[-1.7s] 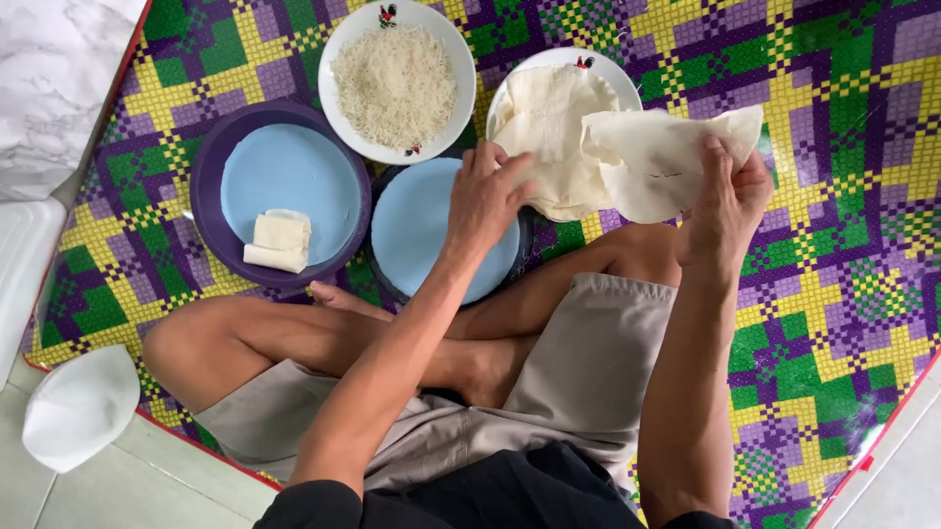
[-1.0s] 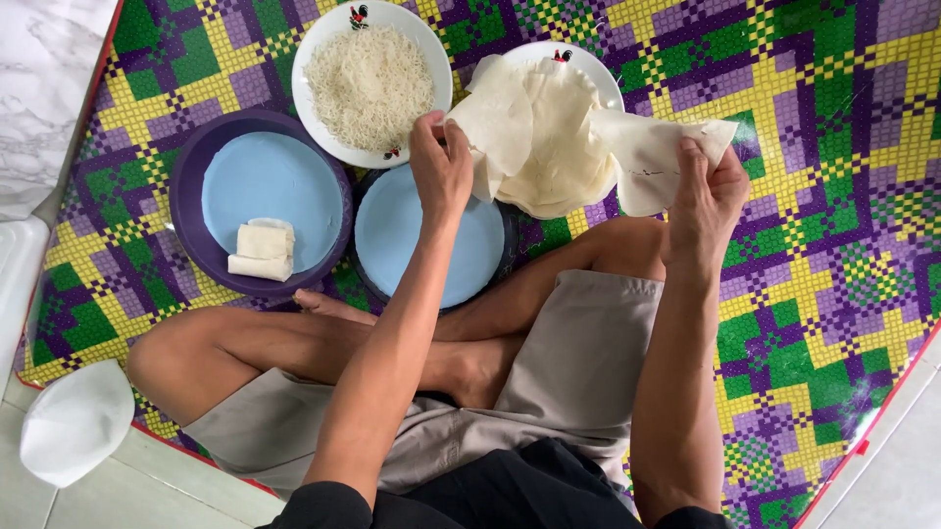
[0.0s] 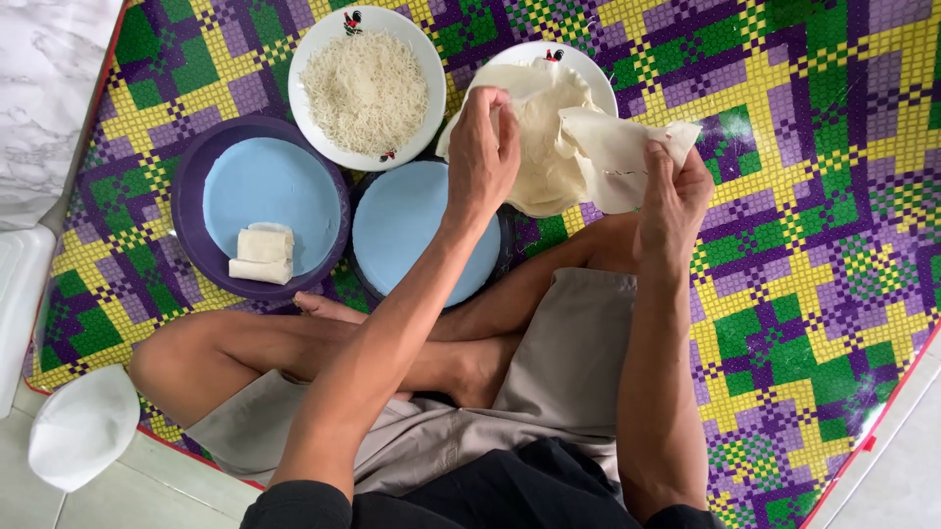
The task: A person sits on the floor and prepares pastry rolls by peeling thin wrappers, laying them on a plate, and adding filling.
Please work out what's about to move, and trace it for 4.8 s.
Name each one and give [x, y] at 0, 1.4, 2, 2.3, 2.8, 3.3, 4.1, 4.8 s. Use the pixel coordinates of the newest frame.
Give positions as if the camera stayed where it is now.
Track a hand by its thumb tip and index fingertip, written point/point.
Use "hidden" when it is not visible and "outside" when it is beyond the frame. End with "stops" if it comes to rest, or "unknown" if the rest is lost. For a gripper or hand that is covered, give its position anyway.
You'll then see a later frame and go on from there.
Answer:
thin round pastry wrapper: [620, 156] [625, 145] [534, 139] stops
thin round pastry wrapper: [512, 125] [480, 137] [478, 129] [475, 137] [460, 141] [368, 245] [386, 251] [396, 247]
left hand: [510, 115]/[504, 100] [443, 128]/[450, 147] [422, 158]/[440, 177] [411, 149]/[435, 168] [430, 129]/[444, 142] [310, 234]/[316, 267] [337, 262]/[327, 246] [347, 262]/[334, 261]
right hand: [656, 144]/[644, 139] [648, 130]/[634, 129] [487, 185]/[479, 178] [480, 201]/[469, 200] [527, 153]/[521, 139] [439, 189]/[411, 201] [428, 214]/[429, 216] [446, 214]/[449, 211]

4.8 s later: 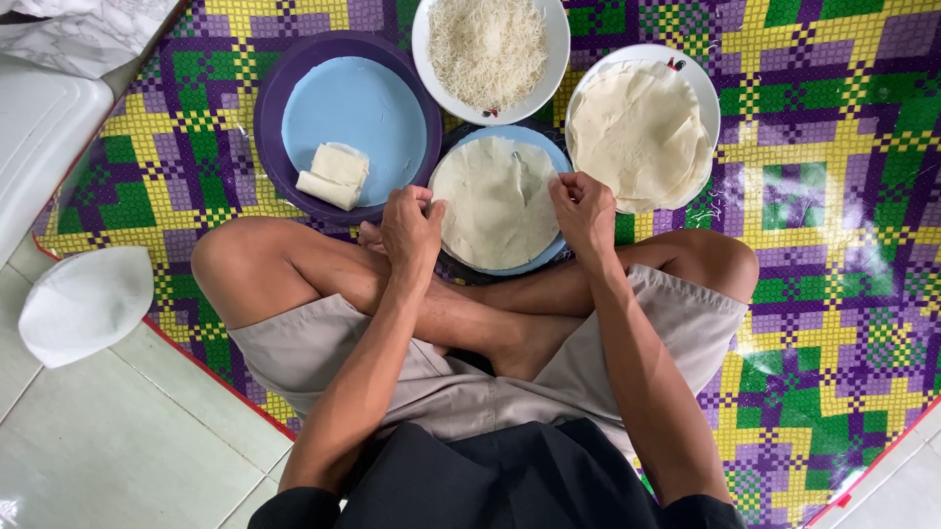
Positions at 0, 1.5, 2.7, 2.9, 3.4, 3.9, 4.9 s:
left hand: [441, 206]/[428, 201] [450, 208]/[444, 205] [457, 228]/[446, 230] [465, 200]/[459, 194] [499, 218]/[484, 174] [491, 202]/[483, 157] [492, 202]/[477, 158]
right hand: [556, 184]/[554, 183] [570, 199]/[575, 187] [511, 209]/[524, 160] [494, 222]/[497, 183] [499, 203]/[512, 158] [498, 206]/[503, 159] [506, 200]/[519, 153]

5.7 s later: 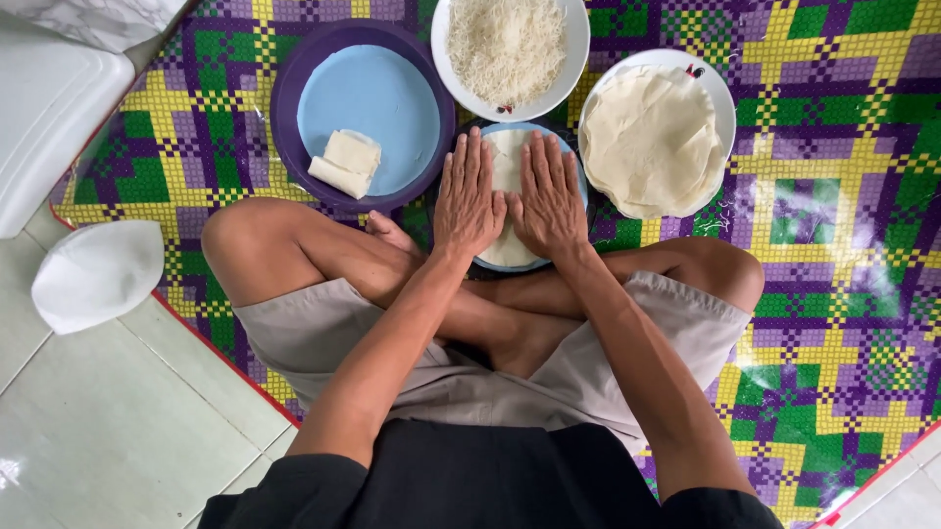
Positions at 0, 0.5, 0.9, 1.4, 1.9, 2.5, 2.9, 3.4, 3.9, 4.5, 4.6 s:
thin round pastry wrapper: [509, 197] [507, 204] [509, 166] stops
pinch of shredded white filling: hidden hidden hidden hidden hidden [533, 71] [509, 182] [511, 199] hidden hidden hidden
left hand: [498, 185]/[485, 139] [498, 220]/[470, 168] [501, 218]/[472, 160] [494, 183]/[494, 161] [485, 92]/[494, 78] [494, 82]/[502, 51] [517, 194]/[517, 167] [497, 199]/[511, 179] [501, 203]/[508, 190] [499, 213]/[496, 200] [492, 213]/[494, 200]
right hand: [510, 191]/[526, 143] [521, 219]/[536, 170] [525, 209]/[543, 166] [535, 189]/[535, 160] [527, 91]/[531, 73] [535, 71]/[538, 71] [520, 189]/[512, 181] [532, 209]/[517, 198] [513, 214]/[512, 204] [511, 224]/[517, 192] [513, 216]/[509, 202]

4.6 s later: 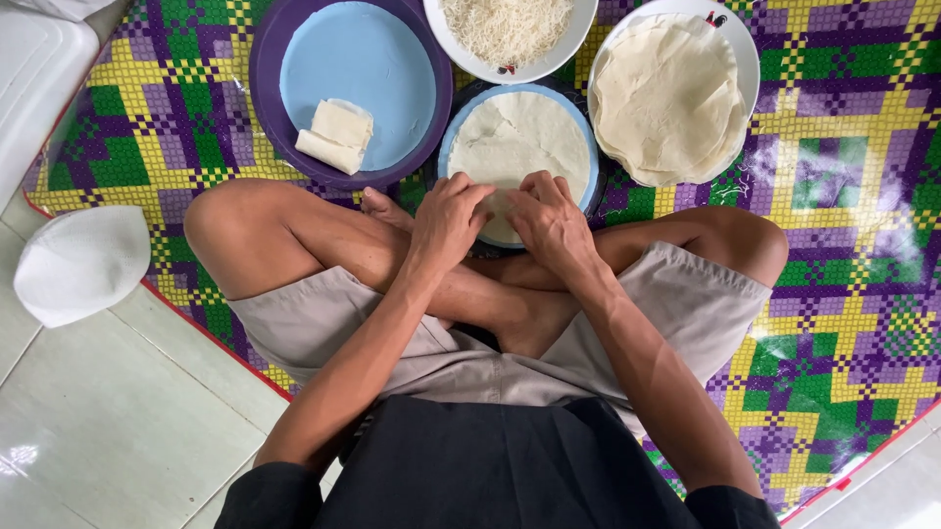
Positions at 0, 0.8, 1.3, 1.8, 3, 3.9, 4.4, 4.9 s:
left hand: [490, 206]/[493, 192] [506, 212]/[498, 204] [504, 212]/[498, 200] [507, 204]/[497, 200] [496, 176]/[487, 130] [499, 175]/[490, 187] [468, 67]/[488, 46] [473, 81]/[483, 46]
right hand: [514, 211]/[509, 196] [518, 215]/[512, 197] [514, 215]/[513, 202] [521, 207]/[517, 203] [534, 195]/[530, 164] [526, 157]/[522, 144] [497, 59]/[509, 50] [523, 72]/[527, 71]

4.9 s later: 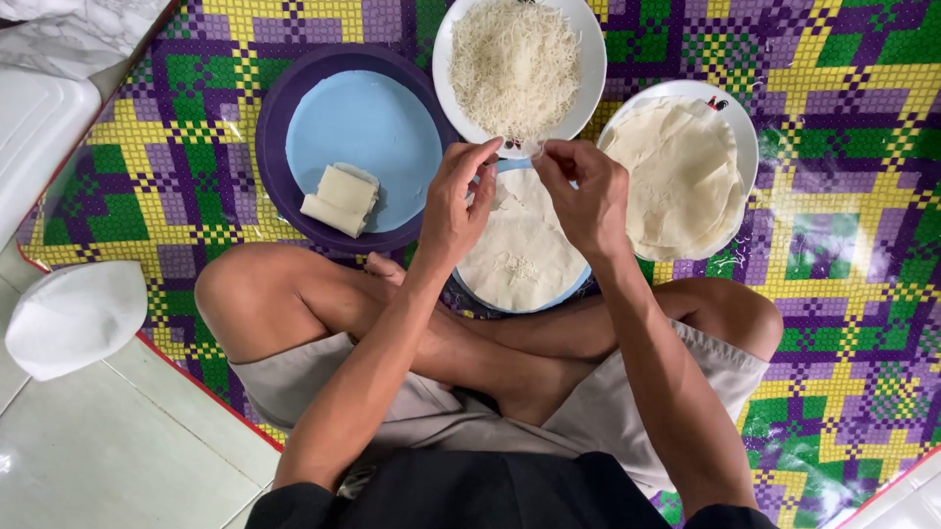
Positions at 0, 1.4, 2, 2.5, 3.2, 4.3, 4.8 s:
left hand: [492, 167]/[503, 135] [516, 263]/[507, 226] [520, 260]/[504, 227] [506, 258]/[502, 236] [520, 255]/[507, 256] [505, 217]/[515, 215] [480, 123]/[495, 112]
right hand: [541, 156]/[544, 154] [525, 263]/[528, 234] [527, 272]/[508, 258] [518, 263]/[515, 236] [526, 262]/[524, 258] [537, 213]/[538, 205] [509, 124]/[517, 128]

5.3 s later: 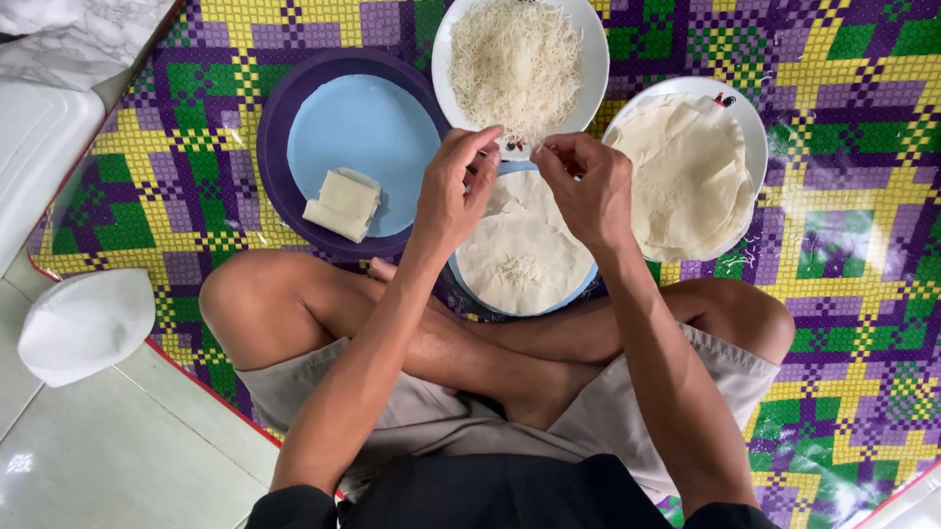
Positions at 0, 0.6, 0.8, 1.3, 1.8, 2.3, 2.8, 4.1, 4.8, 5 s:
pinch of shredded white filling: [516, 270] [516, 270] [516, 270] [516, 270] [516, 270] [516, 270] [516, 270] [516, 270] [516, 255] [516, 250]
left hand: [494, 153]/[502, 126] [525, 271]/[516, 242] [519, 266]/[513, 252] [509, 227]/[509, 211] [512, 227]/[507, 203] [517, 268]/[511, 244] [509, 270]/[510, 251] [512, 262]/[512, 250] [510, 265]/[498, 263] [501, 243]/[500, 242]
right hand: [543, 153]/[545, 150] [549, 267]/[534, 254] [533, 272]/[529, 258] [536, 223]/[542, 223] [523, 182]/[527, 184] [535, 264]/[530, 253] [540, 265]/[535, 251] [546, 258]/[540, 239] [520, 267]/[521, 259] [535, 241]/[531, 239]

